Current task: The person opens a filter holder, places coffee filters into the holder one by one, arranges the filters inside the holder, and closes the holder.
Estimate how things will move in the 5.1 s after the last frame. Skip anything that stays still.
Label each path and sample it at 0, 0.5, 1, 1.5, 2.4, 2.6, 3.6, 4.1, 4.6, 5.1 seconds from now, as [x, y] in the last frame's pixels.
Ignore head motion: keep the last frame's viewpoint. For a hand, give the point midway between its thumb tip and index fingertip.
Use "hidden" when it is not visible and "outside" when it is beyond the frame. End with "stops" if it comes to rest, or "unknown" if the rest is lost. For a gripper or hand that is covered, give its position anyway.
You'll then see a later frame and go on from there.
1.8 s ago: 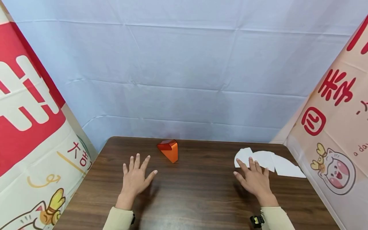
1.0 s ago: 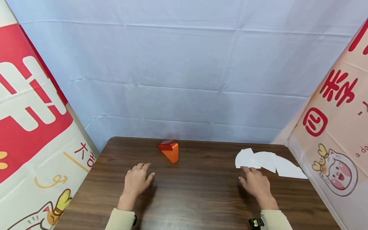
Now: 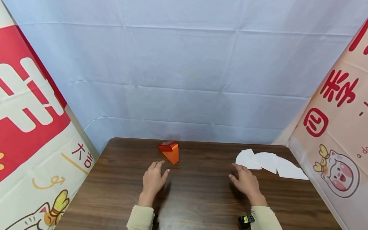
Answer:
left hand: [171, 166] [175, 161] [175, 158] [176, 155] [175, 151] [175, 151] [177, 152] [177, 153] [176, 153] [174, 150]
right hand: [236, 169] [232, 166] [228, 165] [225, 163] [218, 161] [216, 160] [209, 158] [207, 158] [207, 158] [206, 153]

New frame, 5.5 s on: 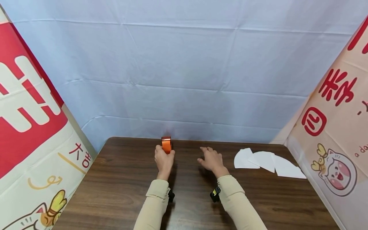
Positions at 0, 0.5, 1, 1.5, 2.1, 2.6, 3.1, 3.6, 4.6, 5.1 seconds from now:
orange filter holder with translucent hinged lid: [166, 145] [166, 149] [169, 152] [174, 156] [182, 161] [187, 167] [192, 174] [193, 179] stops
left hand: [173, 150] [171, 154] [172, 158] [176, 163] [181, 168] [184, 173] [187, 178] [188, 183] [188, 183] [186, 178]
right hand: [203, 153] [203, 157] [206, 160] [210, 163] [214, 167] [217, 170] [221, 175] [227, 181] [229, 185] [227, 182]

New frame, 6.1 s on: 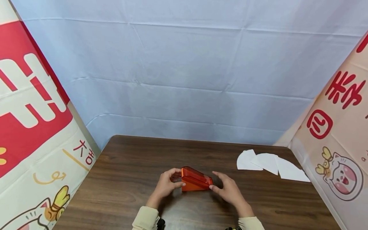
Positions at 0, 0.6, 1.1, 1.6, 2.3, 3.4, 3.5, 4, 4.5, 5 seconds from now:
right hand: [215, 179] [209, 178] [203, 177] [202, 178] [204, 178] [214, 177] [215, 177] [218, 180] [222, 182] [224, 181]

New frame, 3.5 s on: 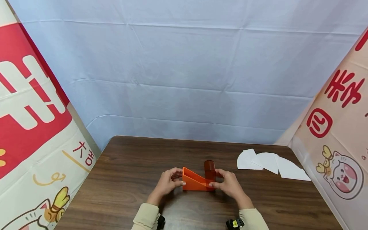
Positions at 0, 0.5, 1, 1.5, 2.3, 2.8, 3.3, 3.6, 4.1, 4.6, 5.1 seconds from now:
left hand: [189, 178] [189, 178] [189, 178] [190, 178] [190, 177] [190, 177] [190, 171] stops
right hand: [215, 177] [218, 180] [222, 182] [224, 181] [226, 180] [230, 180] [237, 182] [241, 179] [247, 172] [248, 165] [249, 160]

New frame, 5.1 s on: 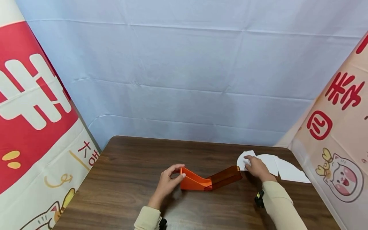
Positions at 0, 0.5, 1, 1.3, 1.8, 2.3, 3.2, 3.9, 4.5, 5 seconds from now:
white paper coffee filter: [245, 160] [245, 160] [243, 164] [244, 167] [244, 167] [244, 164] [244, 150] [244, 151] [246, 155] [246, 153]
right hand: [249, 161] [247, 157] [247, 164] [248, 163] [248, 164] [247, 158] [256, 149] [255, 150] [258, 153] [259, 153]

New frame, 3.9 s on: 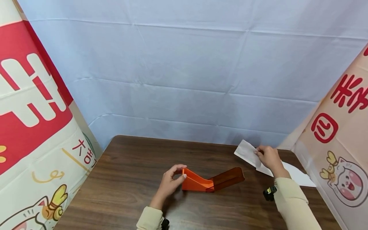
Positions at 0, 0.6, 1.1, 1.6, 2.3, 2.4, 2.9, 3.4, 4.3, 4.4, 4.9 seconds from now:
white paper coffee filter: [248, 153] [249, 157] [250, 156] [245, 154] [237, 154] [236, 154] [232, 154] [225, 155] [213, 161] [212, 162] [208, 164]
right hand: [258, 152] [261, 155] [262, 155] [258, 154] [250, 153] [249, 153] [244, 154] [239, 154] [225, 160] [224, 161] [220, 163]

